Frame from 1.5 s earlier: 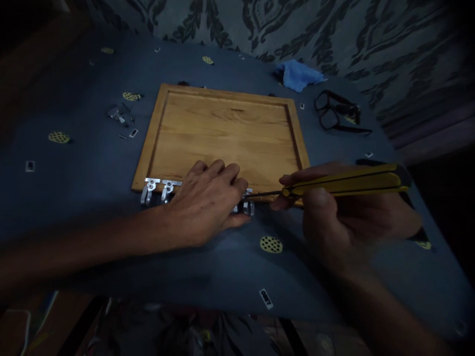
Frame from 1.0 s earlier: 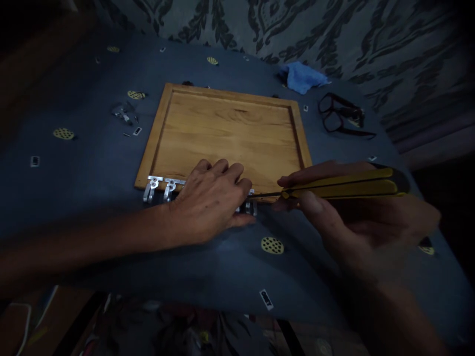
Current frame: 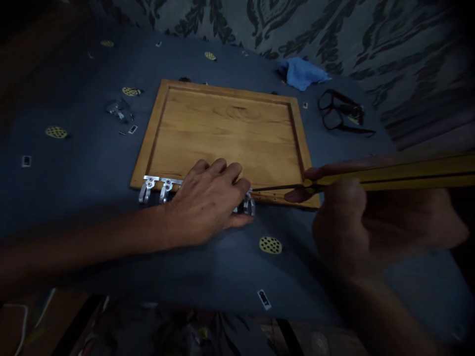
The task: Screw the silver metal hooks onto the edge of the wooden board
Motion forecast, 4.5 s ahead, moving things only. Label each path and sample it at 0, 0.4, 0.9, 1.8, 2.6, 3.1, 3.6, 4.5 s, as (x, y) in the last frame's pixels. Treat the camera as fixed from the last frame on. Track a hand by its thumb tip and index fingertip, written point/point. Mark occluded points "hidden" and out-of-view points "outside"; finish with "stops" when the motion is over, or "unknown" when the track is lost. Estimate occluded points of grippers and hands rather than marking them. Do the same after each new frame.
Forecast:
yellow and black screwdriver: (364, 178) (345, 178) (335, 182) (331, 180) (350, 182) (338, 183) (330, 188) (382, 175)
right hand: (319, 180)/(302, 166) (312, 176)/(305, 168) (286, 179)/(290, 180) (282, 178)/(284, 194) (304, 176)/(302, 177) (295, 177)/(292, 191) (283, 190)/(278, 186) (371, 158)/(337, 167)

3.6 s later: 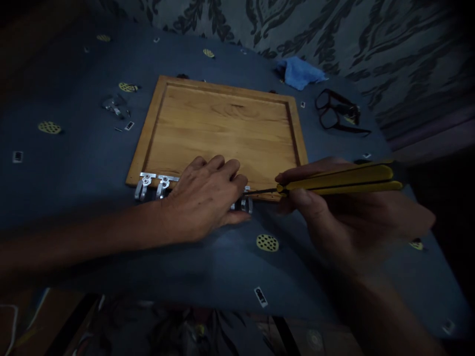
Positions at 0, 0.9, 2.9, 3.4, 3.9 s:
yellow and black screwdriver: (327, 183) (379, 169) hidden hidden hidden
right hand: (280, 186)/(275, 182) (368, 152)/(334, 162) unknown

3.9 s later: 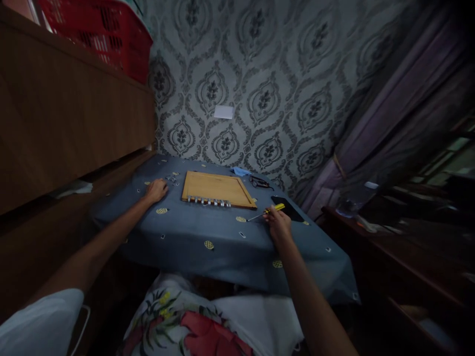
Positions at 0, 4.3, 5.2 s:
yellow and black screwdriver: hidden (266, 196) (252, 201)
silver metal hook: (173, 177) (193, 179) (239, 198)

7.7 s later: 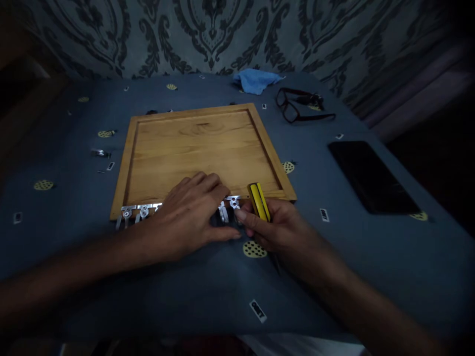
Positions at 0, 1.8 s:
left hand: (239, 234)/(227, 203) (240, 220)/(228, 203)

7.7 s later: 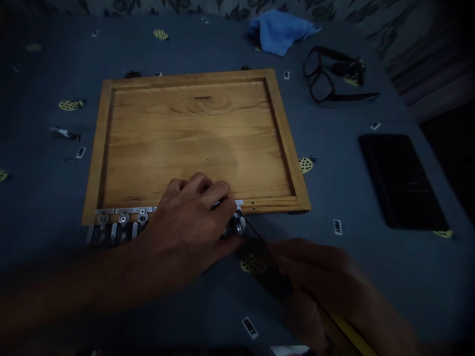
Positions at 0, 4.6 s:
yellow and black screwdriver: (313, 301) (338, 310)
left hand: (235, 228)/(230, 213) (231, 214)/(216, 199)
right hand: (273, 283)/(255, 260) (281, 264)/(270, 260)

